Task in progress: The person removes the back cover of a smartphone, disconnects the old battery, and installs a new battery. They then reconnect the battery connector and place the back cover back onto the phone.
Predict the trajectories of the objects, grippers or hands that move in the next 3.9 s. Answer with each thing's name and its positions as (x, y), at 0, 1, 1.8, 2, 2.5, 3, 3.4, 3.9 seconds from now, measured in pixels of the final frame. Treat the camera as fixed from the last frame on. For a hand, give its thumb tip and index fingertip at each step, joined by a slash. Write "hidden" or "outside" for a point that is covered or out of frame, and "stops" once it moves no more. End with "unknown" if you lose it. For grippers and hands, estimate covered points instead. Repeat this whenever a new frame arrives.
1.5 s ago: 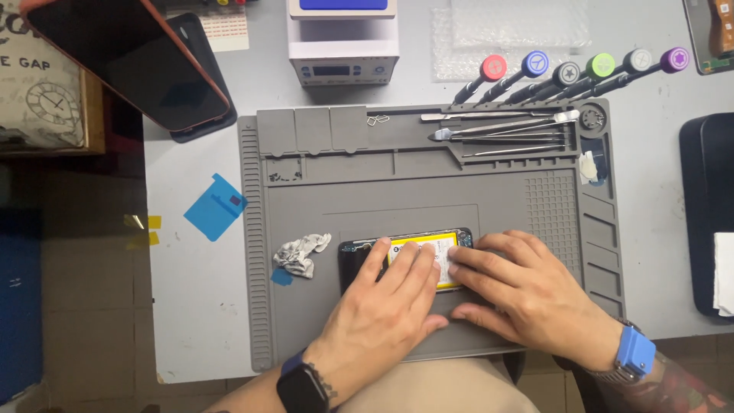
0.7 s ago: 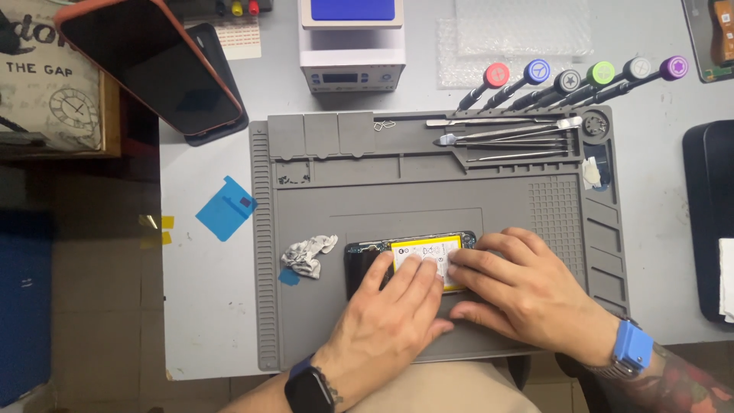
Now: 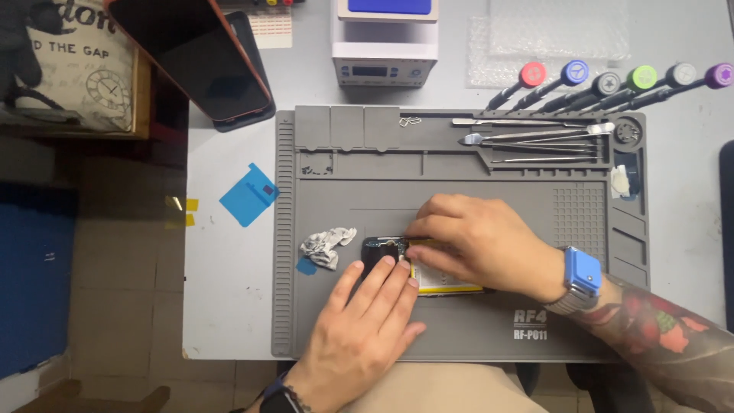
left hand: (429, 324)/(416, 286) (417, 324)/(405, 287) (416, 326)/(405, 290) (413, 322)/(403, 285) (412, 313)/(400, 284) (412, 312)/(402, 283) (411, 313)/(402, 285) (410, 306)/(401, 283)

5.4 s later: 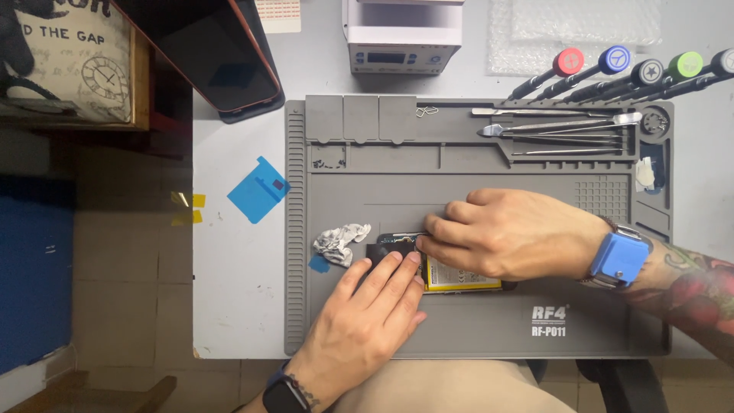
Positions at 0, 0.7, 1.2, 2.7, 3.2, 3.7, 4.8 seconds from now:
left hand: (425, 308)/(418, 281) (420, 292)/(413, 245) (422, 291)/(413, 248) (418, 298)/(417, 245) (424, 311)/(411, 240) (421, 293)/(421, 245) (422, 299)/(422, 274)
right hand: (450, 249)/(422, 239) (433, 244)/(440, 232) (429, 242)/(437, 232) (464, 258)/(444, 239) (537, 246)/(531, 223) (527, 272)/(519, 250) (522, 287)/(520, 255)

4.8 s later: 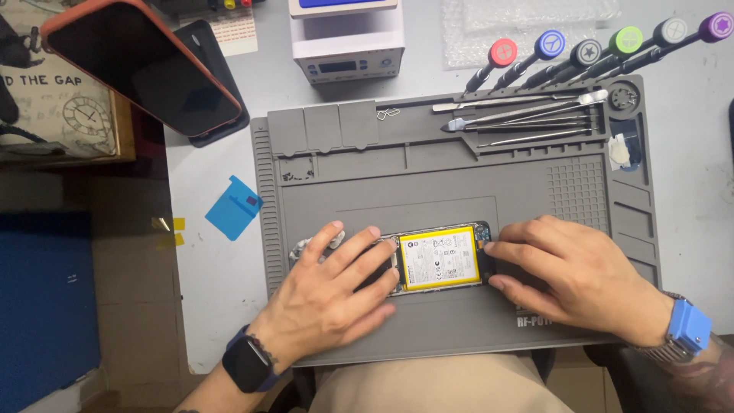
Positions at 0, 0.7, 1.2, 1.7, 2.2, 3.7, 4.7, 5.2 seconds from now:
black film flap: (377, 272) (377, 272) (377, 272) (377, 272) (399, 260) (422, 248) (420, 257) (419, 260)
left hand: (395, 301)/(390, 277) (377, 322)/(352, 277) (375, 301)/(362, 263) (365, 294)/(358, 260) (403, 302)/(394, 280) (439, 308)/(439, 267) (463, 379)/(457, 301) (414, 308)/(400, 273)
right hand: (494, 280)/(489, 248) (490, 283)/(492, 227) (420, 293)/(408, 248) (401, 306)/(395, 249) (458, 286)/(449, 220) (465, 286)/(457, 238) (456, 262)/(443, 239) (442, 264)/(443, 239)

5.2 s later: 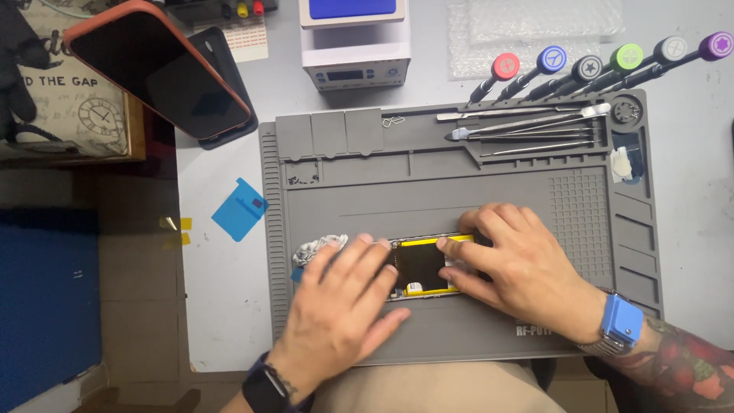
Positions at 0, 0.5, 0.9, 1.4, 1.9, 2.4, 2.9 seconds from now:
black film flap: (421, 266) (423, 267) (423, 267) (422, 267) (421, 266) (401, 269) (401, 269)
left hand: (414, 314)/(401, 278) (425, 323)/(400, 252) (426, 329)/(402, 253) (426, 348)/(406, 291) (364, 311)/(351, 291) (364, 305)/(356, 281) (358, 302)/(346, 275)
right hand: (444, 271)/(445, 246) (444, 273)/(445, 247) (444, 273)/(446, 248) (445, 273)/(445, 248) (447, 277)/(448, 249) (427, 316)/(412, 237) (434, 300)/(417, 239)

